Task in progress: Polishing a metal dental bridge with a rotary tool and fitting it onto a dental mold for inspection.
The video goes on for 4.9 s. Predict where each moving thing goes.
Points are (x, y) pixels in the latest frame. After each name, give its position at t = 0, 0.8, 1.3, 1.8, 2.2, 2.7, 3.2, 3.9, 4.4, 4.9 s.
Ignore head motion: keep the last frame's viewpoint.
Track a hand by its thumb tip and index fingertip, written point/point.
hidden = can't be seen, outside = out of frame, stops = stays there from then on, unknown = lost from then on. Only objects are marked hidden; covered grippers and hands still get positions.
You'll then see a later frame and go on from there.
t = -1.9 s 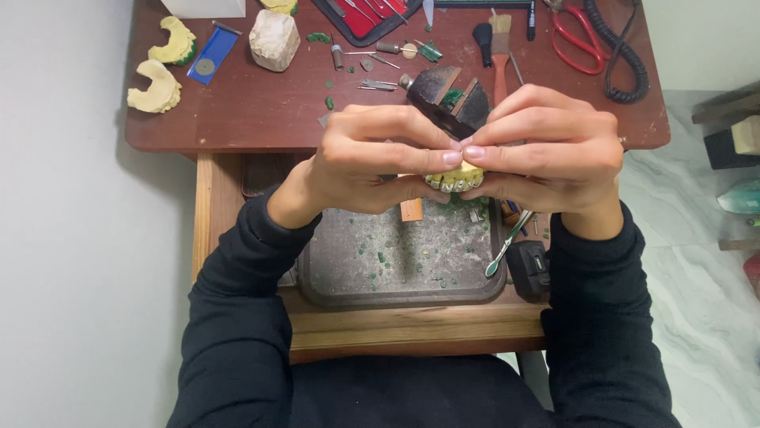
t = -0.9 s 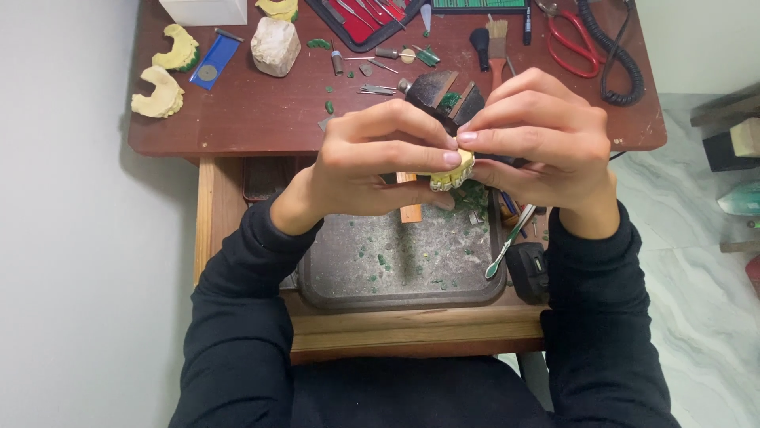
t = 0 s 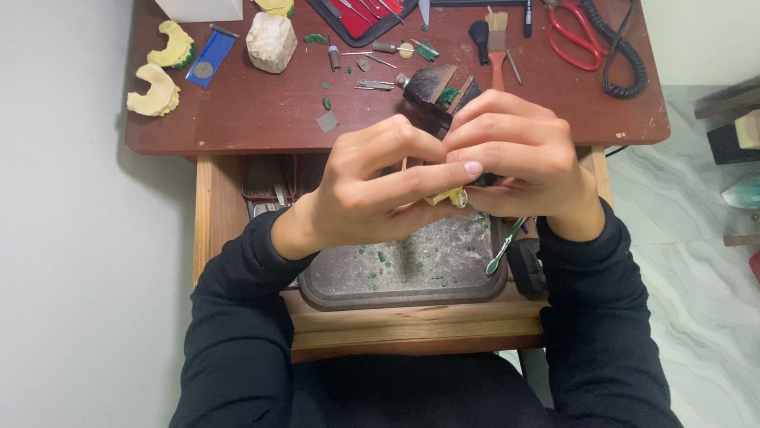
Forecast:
yellow dental mold with marked base: (448, 196) (458, 153) (451, 151) (452, 146) (452, 151) (451, 167) (454, 183) (462, 194) (451, 198) (443, 212)
silver metal dental bridge: (460, 200) (454, 171) (447, 167) (451, 166) (450, 169) (448, 185) (450, 201) (455, 216) (450, 220) (447, 229)
left hand: (464, 213)/(475, 170) (438, 178)/(444, 147) (438, 173)/(442, 147) (427, 159)/(440, 142) (432, 166)/(442, 146) (435, 190)/(443, 162) (430, 212)/(445, 175) (460, 228)/(443, 193) (462, 236)/(434, 198) (462, 247)/(432, 206)
right hand: (457, 174)/(454, 170) (469, 170)/(479, 137) (464, 172)/(465, 144) (462, 170)/(471, 136) (464, 173)/(469, 137) (460, 187)/(467, 153) (466, 200)/(471, 170) (483, 198)/(488, 187) (473, 206)/(485, 190) (469, 212)/(481, 196)

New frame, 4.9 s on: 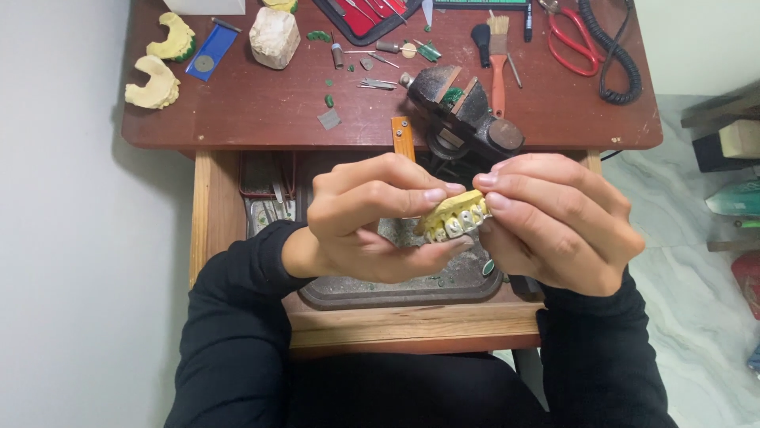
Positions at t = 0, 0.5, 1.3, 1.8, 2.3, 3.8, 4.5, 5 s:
yellow dental mold with marked base: (455, 208) (473, 214) (470, 210) (474, 214) (472, 210) (468, 216) (476, 230) (476, 230)
silver metal dental bridge: (458, 225) (485, 194) (484, 186) (490, 191) (491, 184) (488, 200) (493, 209) (496, 216)
left hand: (472, 243)/(445, 201) (458, 220)/(461, 181) (463, 227)/(460, 180) (466, 231)/(469, 185) (461, 226)/(465, 179) (453, 220)/(468, 192) (456, 222)/(479, 218) (463, 242)/(475, 214)
right hand: (480, 209)/(492, 192) (495, 183)/(502, 164) (491, 189)/(497, 160) (486, 193)/(492, 163) (485, 191)/(497, 169) (481, 195)/(481, 191) (505, 211)/(493, 197) (496, 213)/(501, 199)

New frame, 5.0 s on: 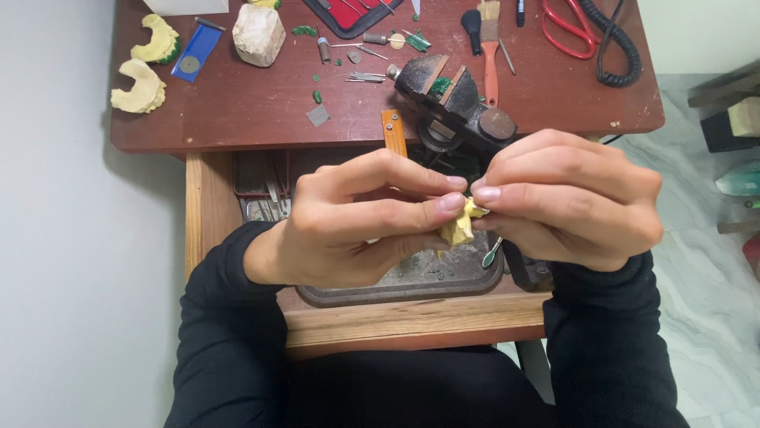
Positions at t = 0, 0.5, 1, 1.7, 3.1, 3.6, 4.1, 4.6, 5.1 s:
yellow dental mold with marked base: (460, 225) (457, 220) (456, 223) (470, 280) (469, 308) (457, 325) (455, 294) (446, 310) (442, 295)
silver metal dental bridge: (480, 209) (480, 210) (481, 210) (487, 283) (486, 302) (477, 325) (474, 295) (462, 312) (453, 316)
left hand: (447, 238)/(456, 209) (439, 217)/(459, 206) (438, 223)/(453, 203) (453, 285)/(457, 292) (449, 306)/(449, 320) (446, 302)/(451, 316) (453, 287)/(444, 311) (432, 317)/(432, 315) (416, 329)/(424, 313)
right hand: (480, 206)/(484, 192) (487, 201)/(476, 193) (481, 198)/(483, 178) (500, 246)/(487, 244) (504, 272)/(489, 264) (484, 295)/(476, 291) (494, 258)/(481, 254) (470, 269)/(470, 272) (476, 273)/(463, 273)

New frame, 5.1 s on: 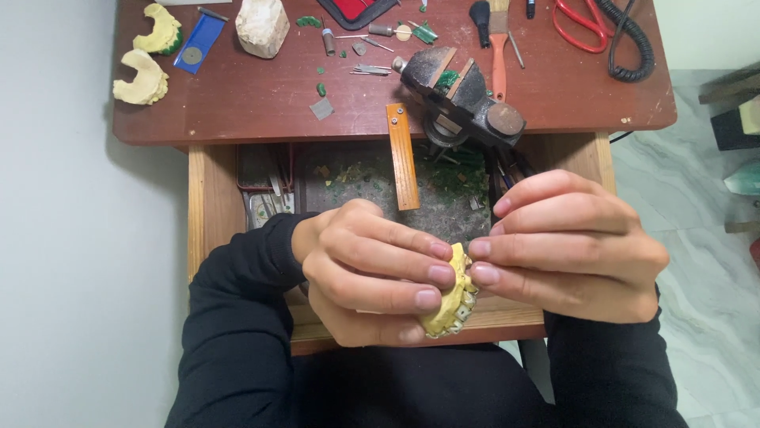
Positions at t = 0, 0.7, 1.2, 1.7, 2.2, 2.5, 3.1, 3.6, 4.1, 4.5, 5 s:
yellow dental mold with marked base: (449, 292) (467, 254) (457, 249) (462, 233) (473, 214) (473, 228) (474, 211) (474, 220) (479, 228) (483, 232) (523, 238)
silver metal dental bridge: (461, 314) (474, 278) (447, 267) (444, 251) (448, 221) (453, 215) (460, 200) (461, 214) (464, 219) (454, 230) (429, 214)
left hand: (422, 326)/(431, 311) (436, 297)/(436, 273) (427, 263)/(418, 244) (429, 239)/(430, 215) (431, 195)/(440, 180) (444, 207)/(447, 194) (444, 192)/(449, 182) (447, 198)/(456, 190) (443, 203)/(454, 203) (450, 210)/(462, 211) (426, 200)/(411, 209)
right hand: (485, 271)/(472, 270) (493, 238)/(506, 242) (482, 250)/(483, 217) (473, 249)/(492, 220) (488, 250)/(500, 230) (478, 237)/(497, 227) (473, 222)/(494, 197) (473, 222)/(492, 205) (475, 234)/(499, 211) (474, 239)/(502, 212) (509, 251)/(557, 224)

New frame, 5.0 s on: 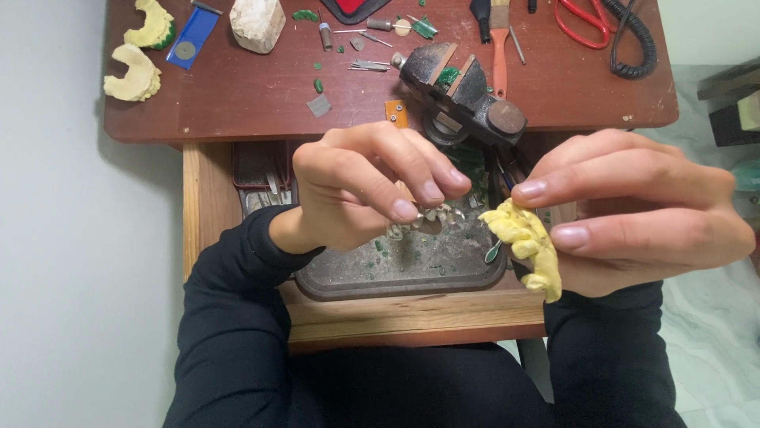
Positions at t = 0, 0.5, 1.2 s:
yellow dental mold with marked base: (526, 244) (479, 259) (480, 204)
silver metal dental bridge: (430, 219) (433, 218) (461, 198)
left hand: (426, 204)/(411, 215) (416, 215)/(414, 221) (449, 227)/(447, 231)
right hand: (511, 256)/(561, 229) (505, 268)/(510, 270) (482, 218)/(518, 203)

